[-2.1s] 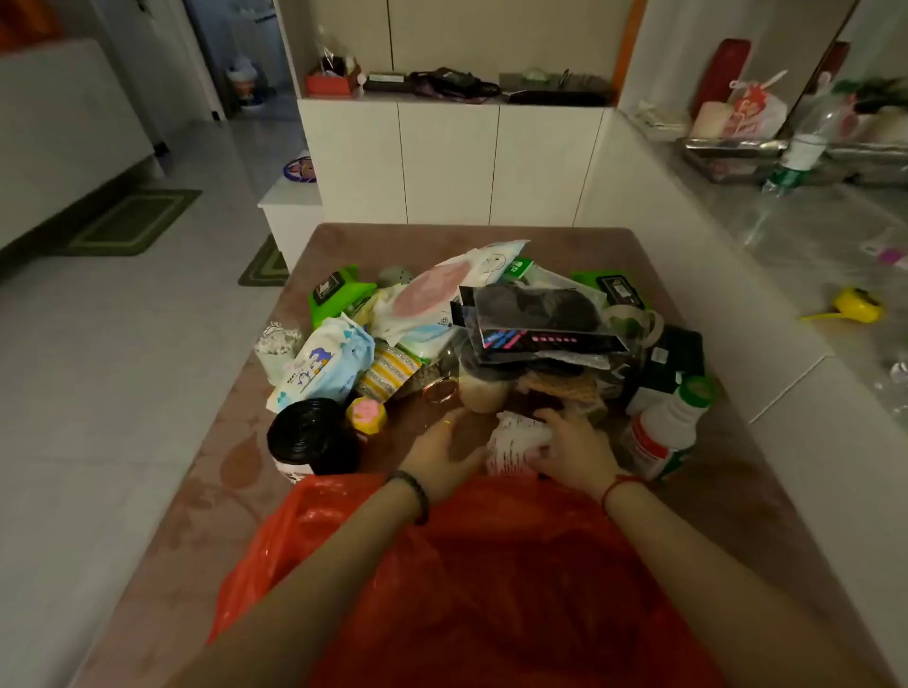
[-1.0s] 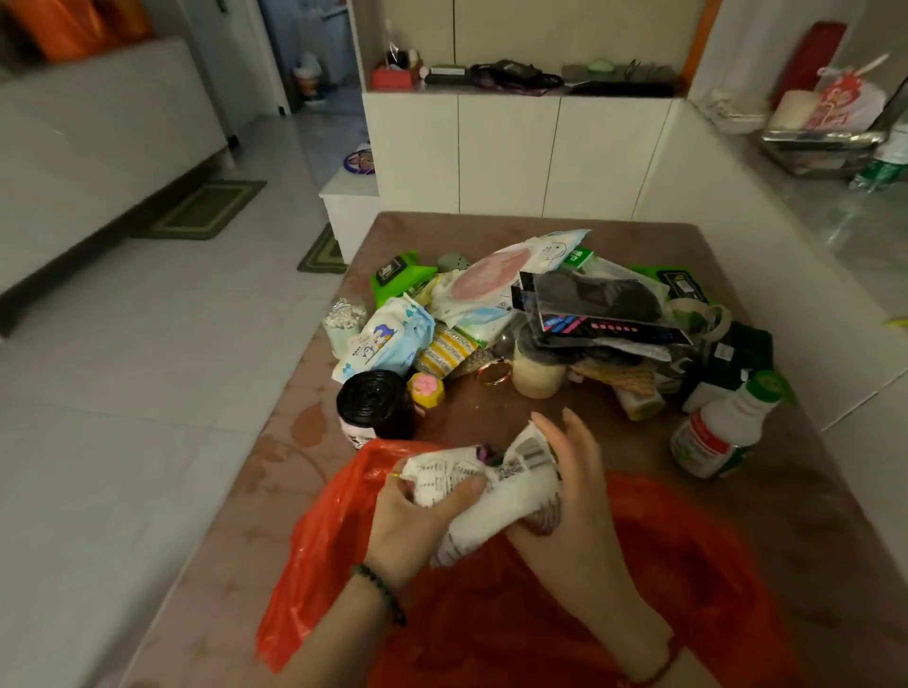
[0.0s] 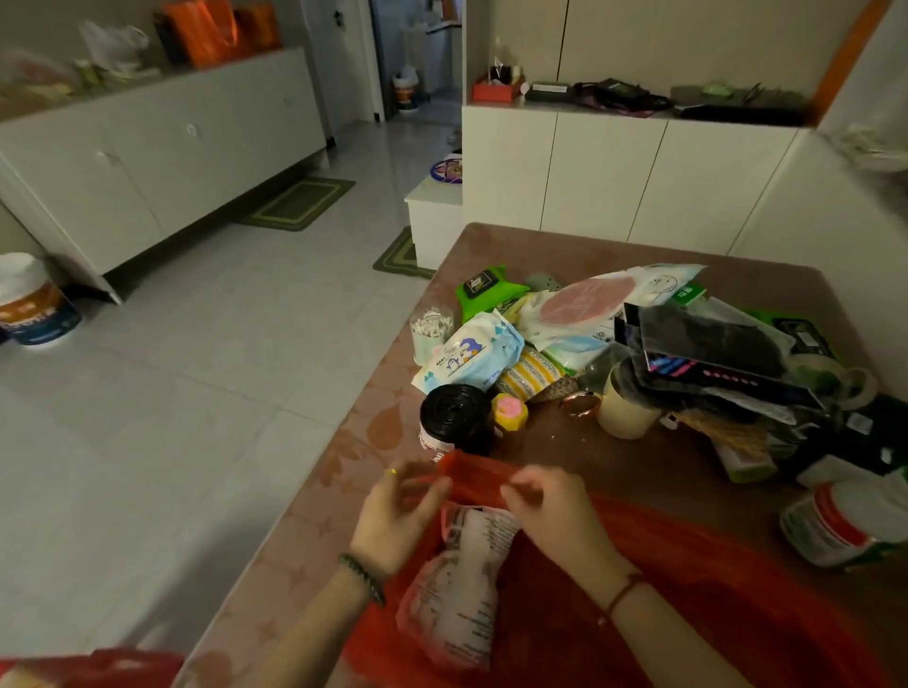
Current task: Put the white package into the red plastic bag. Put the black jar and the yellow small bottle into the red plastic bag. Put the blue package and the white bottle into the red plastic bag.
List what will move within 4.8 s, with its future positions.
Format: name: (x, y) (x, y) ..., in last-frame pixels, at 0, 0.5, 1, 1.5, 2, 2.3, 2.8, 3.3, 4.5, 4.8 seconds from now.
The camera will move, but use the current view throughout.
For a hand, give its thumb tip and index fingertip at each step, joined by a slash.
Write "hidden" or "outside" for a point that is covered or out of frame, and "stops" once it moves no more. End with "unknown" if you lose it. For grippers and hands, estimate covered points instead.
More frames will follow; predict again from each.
red plastic bag: (596, 596) (596, 596) (596, 596) (616, 603) (593, 578) (591, 597) (611, 599) (605, 650) stops
black roll with white label: (455, 418) (453, 408) (566, 577) (540, 601) stops
small yellow-capped bottle: (509, 413) (509, 413) (509, 413) (509, 413) (507, 412) (500, 401) (423, 538) (418, 543) stops
blue wet wipes pack: (470, 353) (470, 353) (470, 353) (470, 353) (470, 353) (470, 353) (470, 353) (472, 360) (623, 506) (672, 672)
left hand: (450, 481)/(441, 460) (468, 430)/(440, 366) (512, 480)/(507, 430) (493, 440)/(492, 444) (500, 462)/(488, 426) (448, 480)/(439, 444) (418, 466)/(414, 460) (445, 376)/(428, 360) (609, 480)/(597, 482) (555, 504)/(557, 446)
right hand: (496, 487)/(497, 488) (447, 442)/(449, 372) (555, 529)/(576, 516) (553, 505)/(551, 483) (501, 430)/(495, 393) (500, 400)/(511, 360) (406, 527)/(423, 512) (499, 372)/(524, 347) (610, 495)/(630, 457) (659, 648)/(647, 614)

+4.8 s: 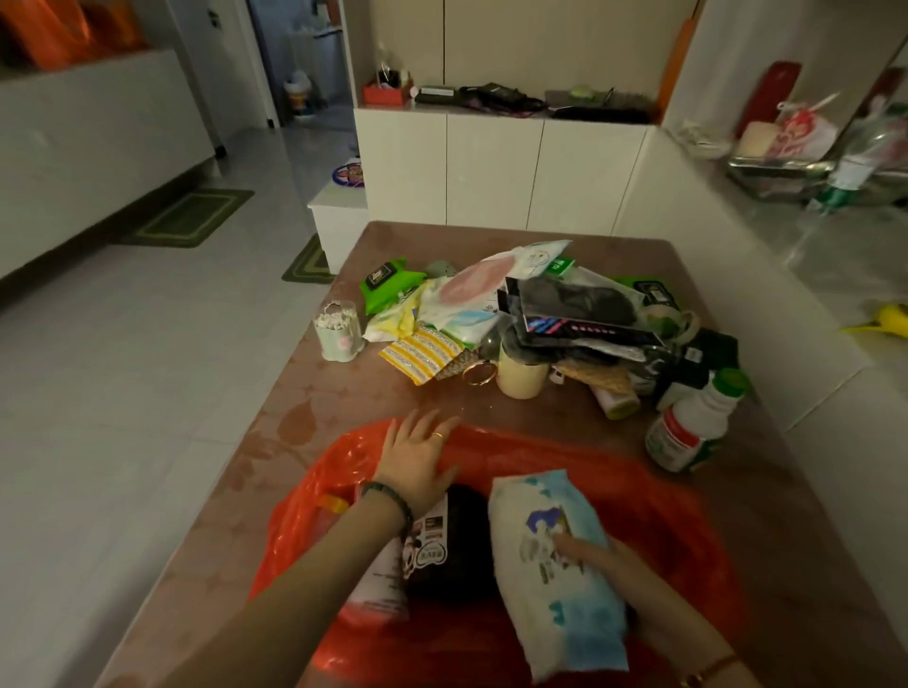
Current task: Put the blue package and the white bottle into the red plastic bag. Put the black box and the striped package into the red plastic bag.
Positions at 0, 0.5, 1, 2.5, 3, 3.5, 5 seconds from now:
red plastic bag: (497, 553) (513, 531) (514, 542) (491, 538) (468, 537) (476, 506) (474, 524)
blue wet wipes pack: (556, 570) (539, 536) (550, 542) stops
white bottle with green cap: (692, 423) (692, 423) (694, 423) (612, 548) stops
black insole packages: (579, 312) (579, 312) (579, 312) (579, 312) (579, 312) (579, 312) (506, 449)
left hand: (458, 458)/(456, 408) (457, 400)/(457, 407) (491, 410)/(493, 384) (476, 430)/(464, 394) (320, 575)/(259, 508) (376, 526)/(306, 464) (510, 415)/(518, 394)
right hand: (543, 552)/(540, 534) (537, 520)/(536, 543) (699, 398)/(725, 372) (644, 517)/(691, 460) (600, 566)/(645, 508) (603, 551)/(624, 492) (545, 445)/(519, 418)

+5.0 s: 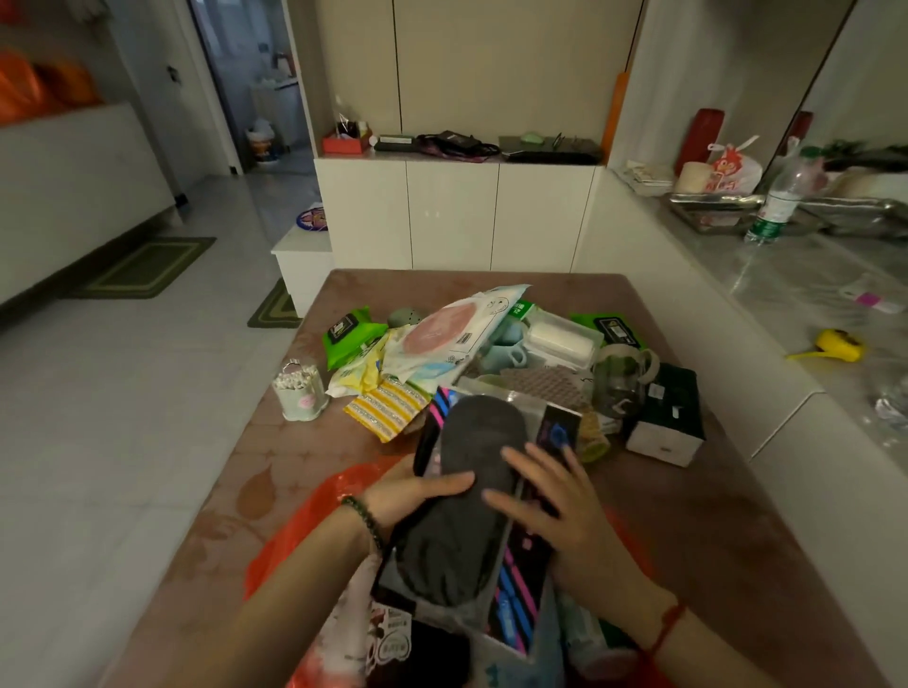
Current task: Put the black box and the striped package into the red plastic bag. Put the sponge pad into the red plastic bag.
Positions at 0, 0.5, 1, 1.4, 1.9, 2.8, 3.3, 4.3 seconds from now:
red plastic bag: (440, 589) (440, 589) (464, 612) (454, 601) (439, 607) (448, 530) stops
black insole packages: (475, 511) (510, 558) (407, 632) (362, 554) (359, 597) stops
blue striped sponge pad: hidden (434, 508) (434, 508) (434, 508) (412, 494) (462, 401) (463, 423) (455, 494)
mauve sponge pad: (539, 386) (539, 386) (539, 386) (539, 386) (539, 386) (542, 389) (510, 404) (451, 445)
orange sponge pad: (558, 423) (558, 423) (558, 423) (558, 423) (558, 423) (558, 423) (560, 412) (564, 383)
left hand: (475, 479)/(484, 452) (469, 536)/(467, 519) (328, 480)/(320, 484) (294, 479)/(306, 472) (297, 497)/(298, 497) (456, 412)/(445, 402) (460, 392)/(463, 405) (455, 431)/(438, 423)
right hand: (513, 510)/(484, 485) (525, 530)/(524, 514) (412, 593)/(405, 584) (392, 514)/(401, 498) (436, 467)/(453, 425) (547, 398)/(548, 399) (525, 395)/(519, 389) (575, 395)/(565, 384)

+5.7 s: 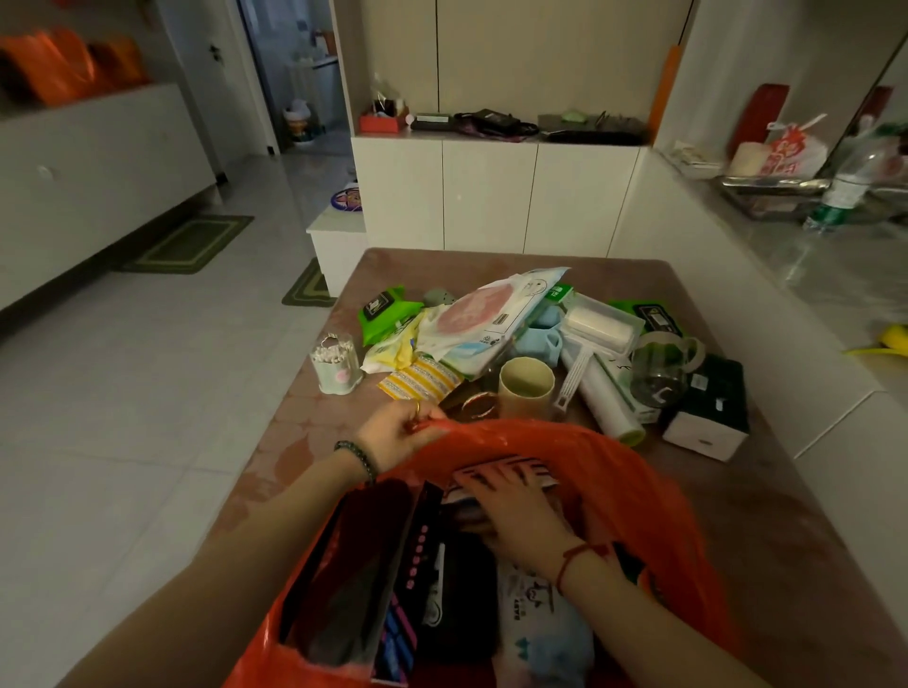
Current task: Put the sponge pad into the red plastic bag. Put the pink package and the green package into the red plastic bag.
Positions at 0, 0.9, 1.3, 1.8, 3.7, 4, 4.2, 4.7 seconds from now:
red plastic bag: (490, 567) (498, 537) (498, 537) (498, 537) (498, 537) (498, 537) (498, 537) (480, 563)
flat packages with pink round mat: (485, 315) (489, 313) (494, 313) (509, 306) (519, 345) (536, 382) (574, 434) (529, 566)
left hand: (446, 430)/(449, 432) (502, 357)/(475, 302) (504, 351)/(503, 311) (455, 292)/(426, 268) (454, 316)/(462, 310) (481, 360)/(483, 354) (528, 403)/(528, 399) (437, 418)/(417, 431)
right hand: (478, 518)/(454, 468) (507, 307)/(523, 313) (505, 303)/(520, 304) (515, 283)/(527, 269) unknown

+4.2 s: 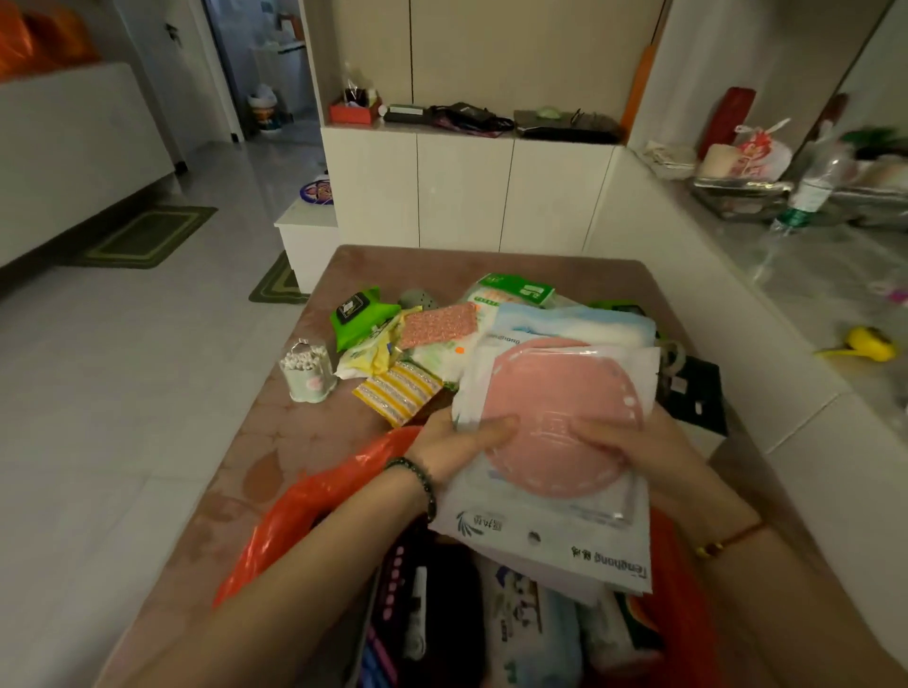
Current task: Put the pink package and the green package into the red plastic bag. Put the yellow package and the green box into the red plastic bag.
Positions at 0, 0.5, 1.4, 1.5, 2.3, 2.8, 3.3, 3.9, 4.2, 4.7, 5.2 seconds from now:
red plastic bag: (461, 589) (462, 572) (465, 558) (456, 541) (482, 536) (482, 536) (482, 536) (467, 532) (469, 542) stops
flat packages with pink round mat: (556, 440) (513, 576) (525, 549) stops
pink sponge pad: (438, 325) (438, 325) (438, 325) (438, 325) (428, 325) (427, 310) (470, 352) (359, 540) (335, 549) stops
yellow striped sponge pad: (399, 392) (399, 392) (399, 392) (399, 392) (406, 404) (415, 403) (438, 388) (393, 547) (362, 563) stops
green and white disposable glove pack: (490, 308) (490, 308) (490, 308) (490, 308) (490, 308) (490, 308) (490, 308) (490, 308) (490, 308) (470, 319) (481, 257)
left hand: (516, 418)/(515, 413) (418, 432)/(397, 446) (435, 474)/(438, 446) (415, 447)/(427, 416) (395, 382)/(364, 382) (412, 388)/(408, 381) (446, 319)/(460, 319) (334, 452)/(343, 440) (353, 404)/(342, 406) (427, 354)/(420, 355) (423, 321)/(400, 297)
right hand: (574, 424)/(575, 377) (544, 621)/(529, 565) (598, 454)/(591, 455) (629, 416)/(611, 417) (431, 348)/(433, 296) (410, 322)/(434, 299) (453, 345)/(461, 329) (351, 527)/(351, 513) (438, 394)/(435, 383) (465, 333)/(468, 332) (484, 269)/(477, 265)

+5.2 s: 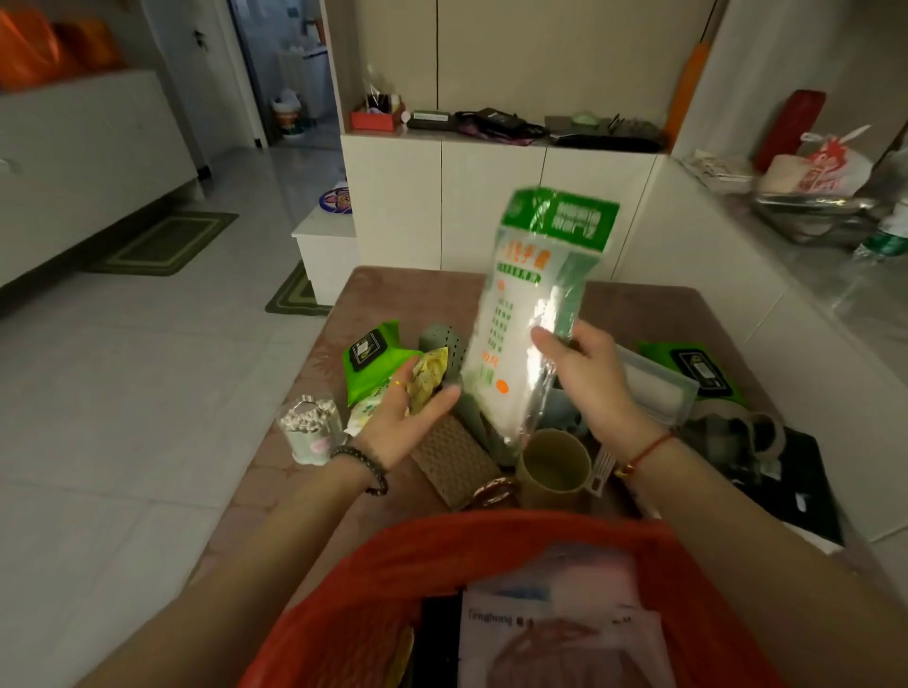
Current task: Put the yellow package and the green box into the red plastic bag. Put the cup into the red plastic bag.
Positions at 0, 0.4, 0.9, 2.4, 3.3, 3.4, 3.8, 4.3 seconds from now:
red plastic bag: (504, 610) (504, 610) (479, 627) (546, 655) (553, 676) (571, 681) outside (619, 637)
green and white disposable glove pack: (531, 315) (633, 487) outside (462, 677) stops
translucent gray mug: (726, 444) (726, 444) (726, 444) (803, 463) outside stops
left hand: (453, 389)/(424, 352) (532, 544)/(553, 526) (393, 563)/(391, 565) (587, 611)/(587, 528) (619, 622)/(614, 607) (601, 633)/(599, 622) (581, 585)/(589, 555) (553, 526)/(564, 520)
right hand: (532, 327)/(524, 323) (672, 566)/(677, 490) outside (873, 490)/(846, 494) (805, 656)/(804, 607) (862, 657)/(840, 660) outside/(874, 437) (524, 494)/(534, 425)

